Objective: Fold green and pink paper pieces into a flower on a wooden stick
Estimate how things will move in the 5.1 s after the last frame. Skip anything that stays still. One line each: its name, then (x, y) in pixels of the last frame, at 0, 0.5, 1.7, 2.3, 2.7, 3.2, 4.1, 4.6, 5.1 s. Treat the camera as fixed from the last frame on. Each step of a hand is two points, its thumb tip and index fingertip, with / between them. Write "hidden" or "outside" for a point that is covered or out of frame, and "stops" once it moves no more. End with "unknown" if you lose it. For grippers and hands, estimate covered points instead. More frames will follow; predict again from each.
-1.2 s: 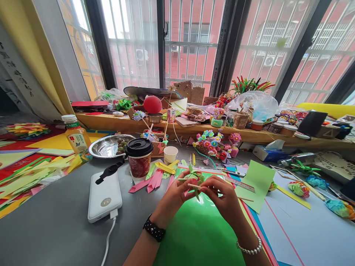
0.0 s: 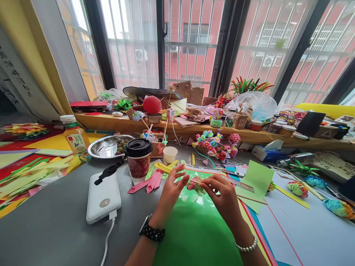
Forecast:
green and pink paper flower: (196, 185) (196, 187) (200, 196) (197, 184) (194, 183) (191, 181) (192, 179) (191, 179) (192, 182)
thin wooden stick: (229, 193) (233, 192) (230, 203) (229, 198) (222, 193) (218, 192) (220, 190) (220, 191) (217, 194)
left hand: (187, 174)/(185, 166) (195, 185)/(197, 184) (196, 189)/(200, 192) (185, 173)/(189, 170) (183, 171)/(194, 171) (192, 181)/(188, 168) (193, 184)/(190, 171) (194, 184)/(191, 171) (193, 186)/(192, 170)
right hand: (202, 184)/(200, 186) (201, 186)/(198, 186) (198, 189)/(200, 194) (200, 185)/(201, 190) (200, 188)/(198, 192) (199, 189)/(198, 191) (202, 186)/(200, 188) (202, 186)/(200, 188) (203, 189)/(200, 193)

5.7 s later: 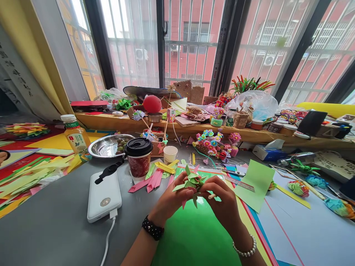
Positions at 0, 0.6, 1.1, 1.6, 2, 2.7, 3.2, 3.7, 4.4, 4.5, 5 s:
green and pink paper flower: (192, 184) (193, 183) (194, 185) (196, 185) (200, 186) (196, 193) (196, 192) (196, 193) (192, 185) (191, 184) (198, 180)
thin wooden stick: (217, 194) (221, 193) (220, 194) (221, 189) (222, 190) (219, 193) (219, 192) (218, 193) (226, 190) stops
left hand: (193, 192)/(193, 177) (191, 187)/(190, 173) (194, 192)/(193, 177) (191, 193)/(193, 173) (197, 197)/(190, 164) (195, 204)/(198, 180) (195, 203)/(199, 179) (194, 201)/(198, 182) (186, 190)/(193, 174) (184, 185)/(193, 175) (179, 167)/(183, 166)
right hand: (203, 189)/(200, 194) (203, 191)/(203, 191) (205, 189)/(204, 195) (198, 201)/(203, 175) (200, 199)/(202, 179) (197, 203)/(198, 183) (197, 202)/(198, 183) (196, 201)/(198, 184) (207, 187)/(205, 180) (207, 187)/(205, 185) (212, 181)/(210, 184)

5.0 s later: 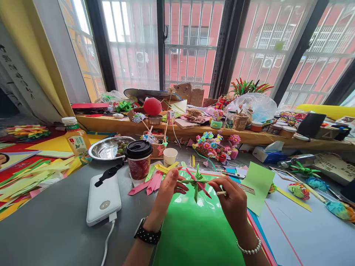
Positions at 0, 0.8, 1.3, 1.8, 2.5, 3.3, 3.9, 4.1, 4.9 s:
green and pink paper flower: (197, 183) (194, 174) (194, 173) (192, 175) (196, 190) (206, 216) (205, 215) (204, 213) (203, 206)
thin wooden stick: (225, 193) (220, 206) (221, 205) (218, 207) (220, 195) (217, 199) (220, 202) (220, 202) (217, 197)
left hand: (179, 170)/(183, 168) (200, 194)/(202, 188) (197, 191)/(202, 187) (195, 190)/(198, 187) (194, 190)/(197, 191) (205, 206)/(202, 203) (204, 204)/(201, 203) (203, 203)/(201, 201) (201, 199)/(199, 197)
right hand: (212, 184)/(210, 186) (208, 191)/(206, 192) (208, 190)/(206, 191) (203, 194)/(202, 196) (201, 194)/(200, 187) (202, 199)/(207, 202) (203, 201)/(207, 203) (204, 201)/(207, 201) (204, 195)/(205, 198)

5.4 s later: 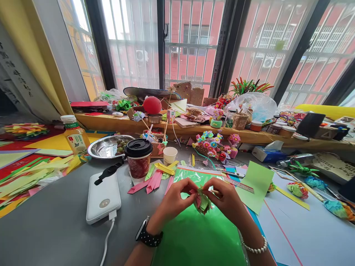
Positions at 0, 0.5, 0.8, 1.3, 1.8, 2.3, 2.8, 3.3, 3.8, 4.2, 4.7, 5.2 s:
left hand: (200, 195)/(199, 193) (199, 195)/(199, 193) (198, 193)/(198, 192) (197, 193)/(197, 193) (197, 192)/(198, 193) (196, 190)/(198, 193) (195, 190)/(198, 191) (198, 189)/(197, 190) (199, 196)/(196, 193) (197, 200)/(196, 196) (192, 199)/(193, 198) (193, 196)/(194, 193)
right hand: (205, 191)/(204, 193) (205, 190)/(204, 193) (205, 191)/(203, 193) (205, 193)/(202, 193) (205, 194)/(202, 194) (205, 191)/(202, 193) (206, 192)/(202, 193) (206, 194)/(202, 192) (206, 195)/(202, 196) (206, 197)/(201, 198) (203, 199)/(198, 200) (201, 195)/(198, 197)

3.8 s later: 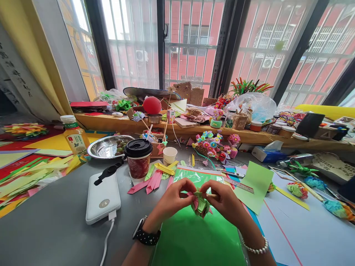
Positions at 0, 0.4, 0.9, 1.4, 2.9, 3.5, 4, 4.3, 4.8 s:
green and pink paper flower: (201, 205) (201, 205) (198, 206) (198, 204) (197, 196) (197, 197) (195, 196) (196, 196) (197, 192)
left hand: (199, 196)/(196, 193) (197, 200)/(196, 196) (192, 199)/(192, 198) (193, 196)/(194, 193) (204, 201)/(200, 185) (204, 201)/(200, 185) (203, 198)/(199, 184) (202, 199)/(198, 183) (204, 198)/(202, 182)
right hand: (206, 195)/(202, 197) (206, 197)/(201, 198) (203, 199)/(198, 200) (201, 195)/(197, 197) (205, 189)/(200, 186) (203, 191)/(199, 190) (202, 191)/(197, 191) (203, 188)/(197, 187) (208, 188)/(200, 185)

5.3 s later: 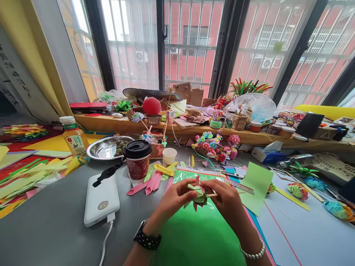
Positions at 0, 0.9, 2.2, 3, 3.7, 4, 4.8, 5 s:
green and pink paper flower: (198, 194) (196, 204) (198, 191) stops
thin wooden stick: (224, 194) (221, 201) (220, 190) (220, 193) (219, 192) (219, 194) (226, 197) (219, 191)
left hand: (199, 192)/(200, 183) (196, 189)/(191, 191) (202, 200)/(201, 178) (200, 202)/(202, 181) (200, 201)/(201, 181) (201, 203)/(203, 180) (202, 201)/(202, 182) (199, 194)/(200, 183)
right hand: (206, 188)/(199, 185) (204, 192)/(199, 193) (208, 186)/(206, 183) (210, 189)/(201, 186) (206, 189)/(201, 187) (205, 189)/(199, 188) (206, 189)/(200, 189) (207, 189)/(201, 183)

